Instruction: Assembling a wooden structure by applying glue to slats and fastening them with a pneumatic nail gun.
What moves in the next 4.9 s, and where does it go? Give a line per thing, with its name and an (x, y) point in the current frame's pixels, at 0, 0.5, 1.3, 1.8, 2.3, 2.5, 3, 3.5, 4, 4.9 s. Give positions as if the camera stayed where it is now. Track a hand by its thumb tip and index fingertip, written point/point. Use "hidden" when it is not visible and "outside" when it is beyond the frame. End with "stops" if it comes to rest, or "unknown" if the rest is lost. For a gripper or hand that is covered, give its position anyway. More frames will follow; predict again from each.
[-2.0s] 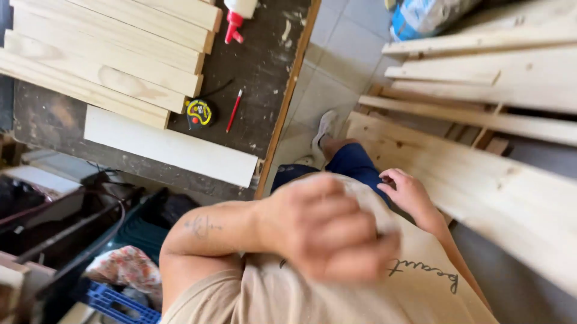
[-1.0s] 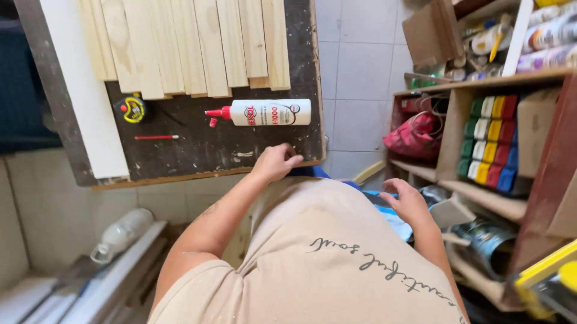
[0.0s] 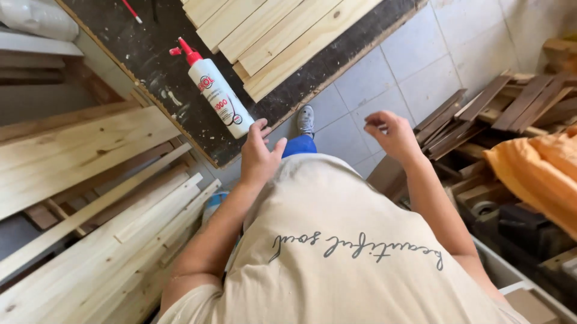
white glue bottle with red nozzle: (217, 95) (217, 95) (217, 95) (223, 106) (284, 124) (277, 142) (308, 126) (390, 6) outside (383, 0)
pine slat with a small knot near one end: hidden hidden (321, 46) (319, 55) (303, 47) (303, 47) (316, 58) (327, 45) (327, 42) (332, 37)
pine slat with a dark oval knot: (311, 45) (311, 45) (307, 18) (318, 6) stops
left hand: (283, 140)/(263, 121) (273, 114)/(241, 109) (234, 66)/(225, 62) (257, 132)/(233, 141) (296, 163)/(262, 152) (303, 152)/(251, 145) (365, 84)/(314, 71) (405, 6)/outside outside (398, 5)/outside
right hand: (367, 129)/(368, 122) (401, 12)/outside outside (388, 27)/outside (308, 77)/(292, 90) (294, 97)/(284, 110) (389, 32)/outside (389, 21)/outside (386, 23)/outside (388, 26)/outside

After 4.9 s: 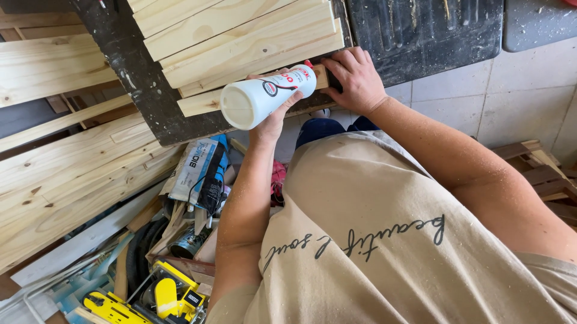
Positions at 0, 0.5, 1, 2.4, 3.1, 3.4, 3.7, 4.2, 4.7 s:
white glue bottle with red nozzle: (269, 95) (263, 89) (255, 90) (173, 122) (155, 142) (152, 141) (152, 143) (169, 134) (170, 135)
pine slat with a small knot near one end: (245, 89) (251, 91) (252, 90) (257, 90) (262, 89) (263, 92) (261, 93) (258, 92) (256, 93)
left hand: (299, 96)/(274, 79) (295, 85)/(276, 67) (285, 87)/(260, 69) (188, 108)/(160, 112) (171, 131)/(144, 135) (166, 129)/(141, 135) (165, 130)/(136, 139) (186, 125)/(155, 126) (186, 125)/(156, 128)
right hand: (324, 89)/(323, 59) (323, 88)/(323, 59) (325, 87)/(325, 57) (327, 84)/(329, 57) (332, 84)/(333, 54) (335, 84)/(332, 60) (330, 84)/(327, 62) (329, 84)/(325, 62) (324, 86)/(323, 62)

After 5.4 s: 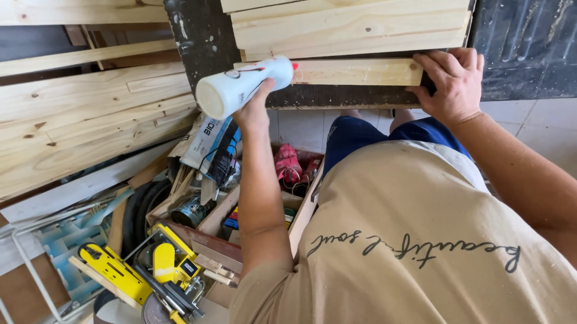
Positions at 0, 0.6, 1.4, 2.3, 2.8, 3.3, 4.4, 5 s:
white glue bottle with red nozzle: (245, 86) (268, 90) (311, 89) (323, 96) (300, 89) (246, 91) (189, 102) (189, 95)
left hand: (270, 79)/(240, 68) (295, 88)/(260, 70) (339, 92)/(310, 73) (349, 107)/(307, 70) (327, 93)/(298, 71) (272, 86)/(243, 72) (206, 91)/(172, 92) (207, 84)/(171, 85)

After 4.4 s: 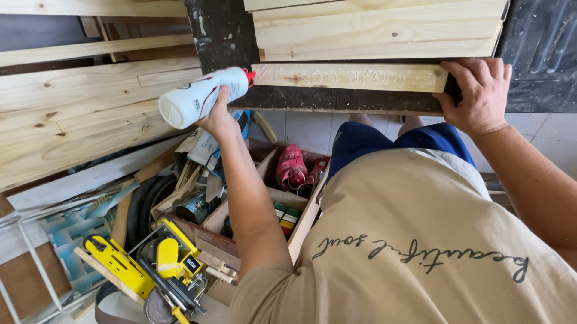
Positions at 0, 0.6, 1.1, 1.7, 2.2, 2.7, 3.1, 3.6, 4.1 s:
white glue bottle with red nozzle: (206, 96) (205, 89) (241, 98) (290, 88) (300, 99) (377, 87) (380, 97) (355, 102) (293, 101)
left hand: (223, 86)/(189, 86) (224, 79)/(188, 78) (262, 92)/(231, 86) (313, 87)/(279, 67) (321, 100)/(289, 78) (384, 86)/(355, 61) (390, 100)/(363, 74) (371, 109)/(339, 79) (314, 97)/(274, 78)
right hand: (437, 90)/(446, 63) (440, 90)/(446, 63) (437, 91)/(445, 64) (432, 94)/(439, 65) stops

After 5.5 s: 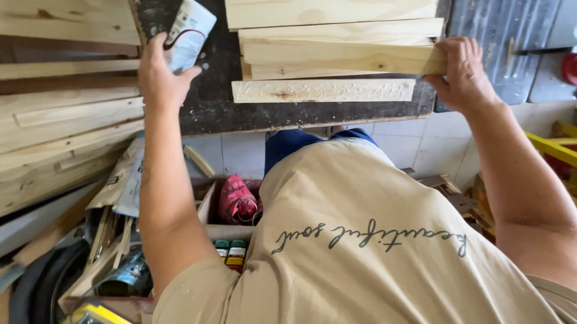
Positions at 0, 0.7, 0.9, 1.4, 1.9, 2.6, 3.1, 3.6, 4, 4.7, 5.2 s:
white glue bottle with red nozzle: (186, 38) (158, 44) stops
pine slat with a small knot near one end: (323, 91) (323, 91) (323, 91) (323, 91) hidden hidden hidden hidden hidden (308, 105) (318, 104)
pine slat with a dark oval knot: (344, 58) (328, 95) (324, 101) (321, 98) (322, 91) (323, 91) (321, 91) (320, 93) (311, 106) (312, 114) (318, 115)
left hand: (198, 68)/(162, 35) (223, 74)/(230, 72) (220, 92)/(227, 90) (225, 88)/(231, 85) (238, 106)/(234, 77) (234, 100)/(234, 75) (233, 99)/(233, 79) (230, 102)/(231, 80) (235, 117)/(221, 103) (232, 118)/(225, 113) (239, 121)/(228, 120)
right hand: (426, 75)/(441, 43) (431, 74)/(404, 96) (394, 115)/(416, 82) (391, 111)/(406, 82) (402, 103)/(411, 77) (405, 99)/(411, 77) (411, 101)/(412, 85) (406, 100)/(408, 81) (392, 108)/(404, 93) (396, 115)/(410, 106) (400, 117)/(413, 109)

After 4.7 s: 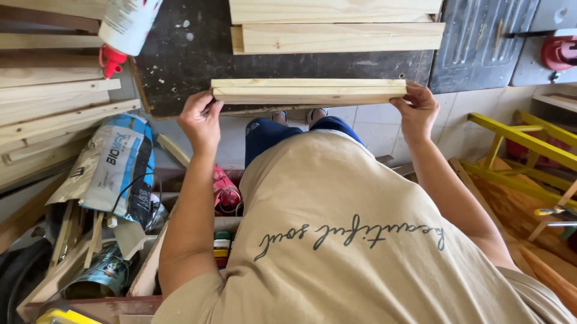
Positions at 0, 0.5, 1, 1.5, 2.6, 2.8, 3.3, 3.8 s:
pine slat with a small knot near one end: (308, 83) (315, 84) (314, 76) (316, 82) (320, 81) (317, 80) (319, 81) (330, 84)
pine slat with a dark oval knot: (308, 95) (311, 98) (310, 90) (310, 94) (315, 90) (311, 90) (314, 89) (320, 93)
left hand: (221, 99)/(213, 93) (228, 103)/(215, 101) (226, 98)/(214, 92) (225, 97)/(215, 77) (256, 106)/(259, 72) (284, 106)/(295, 76) (291, 91)/(298, 74) (304, 103)/(316, 71)
right hand: (389, 98)/(403, 89) (392, 100)/(404, 93) (394, 92)/(405, 84) (392, 94)/(407, 78) (344, 88)/(346, 77) (337, 92)/(343, 78) (336, 94)/(343, 76) (375, 103)/(391, 85)

